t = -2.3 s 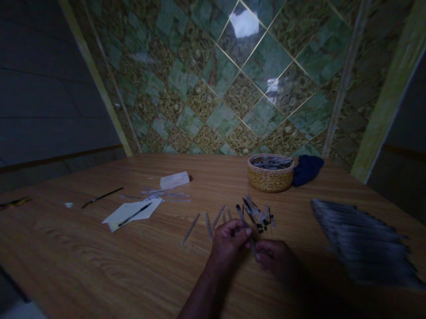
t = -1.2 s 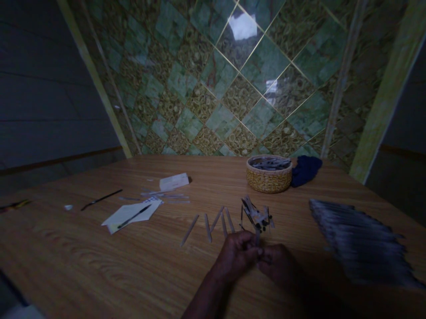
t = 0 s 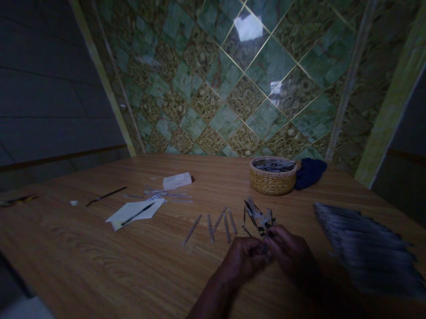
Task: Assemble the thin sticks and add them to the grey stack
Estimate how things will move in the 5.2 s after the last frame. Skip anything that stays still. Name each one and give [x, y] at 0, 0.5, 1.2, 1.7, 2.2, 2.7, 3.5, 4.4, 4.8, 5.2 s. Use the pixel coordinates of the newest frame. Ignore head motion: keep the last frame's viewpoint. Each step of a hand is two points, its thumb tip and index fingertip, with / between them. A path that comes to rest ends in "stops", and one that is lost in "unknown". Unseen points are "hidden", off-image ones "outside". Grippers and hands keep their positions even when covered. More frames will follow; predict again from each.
grey pen with black end: [265, 245] [263, 247] [263, 244] [263, 246] [263, 247] [264, 247] [249, 243] [254, 250] stops
left hand: [272, 259]/[265, 264] [271, 260]/[266, 263] [271, 260]/[262, 261] [272, 260]/[267, 264] [272, 263]/[265, 264] [269, 261]/[266, 261] [254, 238]/[253, 240] [262, 246]/[258, 253] [264, 248]/[259, 255] [264, 250]/[259, 253]
right hand: [268, 238]/[266, 244] [266, 238]/[263, 244] [265, 237]/[261, 242] [263, 239]/[260, 246] [263, 243]/[260, 249] [264, 240]/[263, 246] [279, 230]/[277, 236] [277, 233]/[274, 238] stops

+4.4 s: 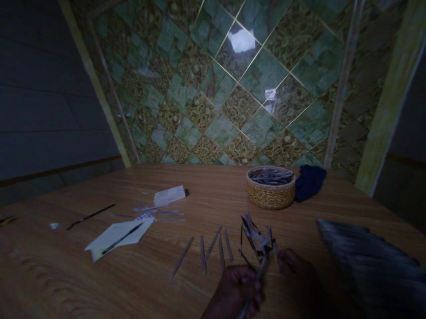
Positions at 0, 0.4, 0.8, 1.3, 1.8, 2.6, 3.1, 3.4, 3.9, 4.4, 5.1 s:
left hand: [264, 282]/[259, 289] [265, 284]/[260, 291] [266, 286]/[260, 287] [266, 286]/[260, 292] [267, 287]/[260, 291] [268, 289]/[261, 292] stops

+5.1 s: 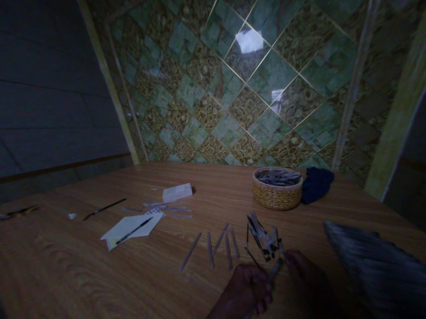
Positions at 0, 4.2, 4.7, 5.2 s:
thin black pen refill: [255, 260] [255, 260] [252, 266] [263, 273]
left hand: [274, 286]/[268, 289] [230, 252]/[230, 259] [231, 257]/[232, 259] [239, 260]/[242, 250]
right hand: [290, 261]/[282, 259] [261, 268]/[261, 272] [261, 267]/[256, 263] [266, 281]/[265, 277]

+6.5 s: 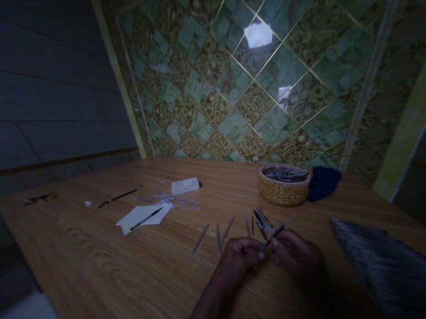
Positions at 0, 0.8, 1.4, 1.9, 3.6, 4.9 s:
translucent grey pen barrel: [253, 249] [261, 275] [253, 256] [246, 242] [261, 259] [267, 264]
left hand: [267, 255]/[264, 255] [273, 269]/[265, 272] [260, 246]/[259, 246] [252, 237]/[253, 230] [267, 259]/[271, 259] [271, 269]/[278, 272]
right hand: [273, 241]/[271, 249] [272, 236]/[273, 244] [281, 229]/[280, 233] [280, 250]/[275, 252] unknown

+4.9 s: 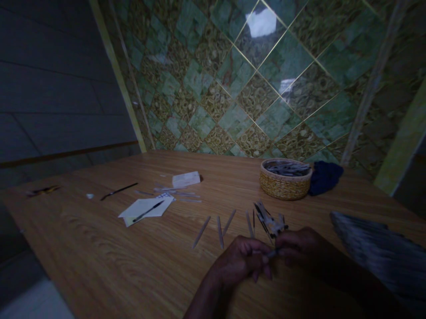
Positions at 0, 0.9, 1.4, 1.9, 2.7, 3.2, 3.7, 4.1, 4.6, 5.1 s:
translucent grey pen barrel: [268, 255] [268, 255] [268, 257] [269, 258] [270, 253] [274, 248] [283, 255] [294, 264] [296, 261] [302, 257]
left hand: [271, 260]/[278, 262] [272, 261]/[275, 261] [272, 262]/[275, 262] [273, 264]/[276, 265] [278, 266]/[273, 259] [271, 259]/[269, 265] [275, 263]/[277, 267] [279, 266]/[280, 270] [279, 224]/[275, 224] unknown
right hand: [281, 250]/[282, 261] [276, 248]/[287, 262] [276, 249]/[288, 261] [276, 255]/[283, 260] [276, 246]/[286, 259] [279, 236]/[288, 252] [292, 242]/[291, 261] [296, 246]/[295, 260] [300, 241]/[297, 253] [306, 242]/[304, 252]

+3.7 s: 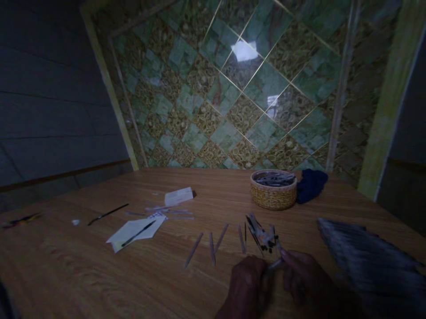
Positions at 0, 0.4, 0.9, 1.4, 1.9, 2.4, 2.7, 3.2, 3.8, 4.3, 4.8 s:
translucent grey pen barrel: [273, 268] [284, 276] [287, 272] [291, 268] [297, 253] [289, 270] [286, 272] [282, 272] [279, 272] [283, 268] [279, 274]
left hand: [266, 277]/[269, 281] [270, 280]/[271, 284] [271, 236]/[268, 236] unknown
right hand: [279, 253]/[282, 273] [284, 257]/[286, 273] [288, 252]/[288, 265] [293, 251]/[293, 263] [297, 242]/[297, 250] [287, 261]/[290, 269] [285, 265]/[287, 273] [280, 264]/[283, 272] [277, 266]/[279, 274] [280, 257]/[282, 264] [277, 264]/[277, 270]

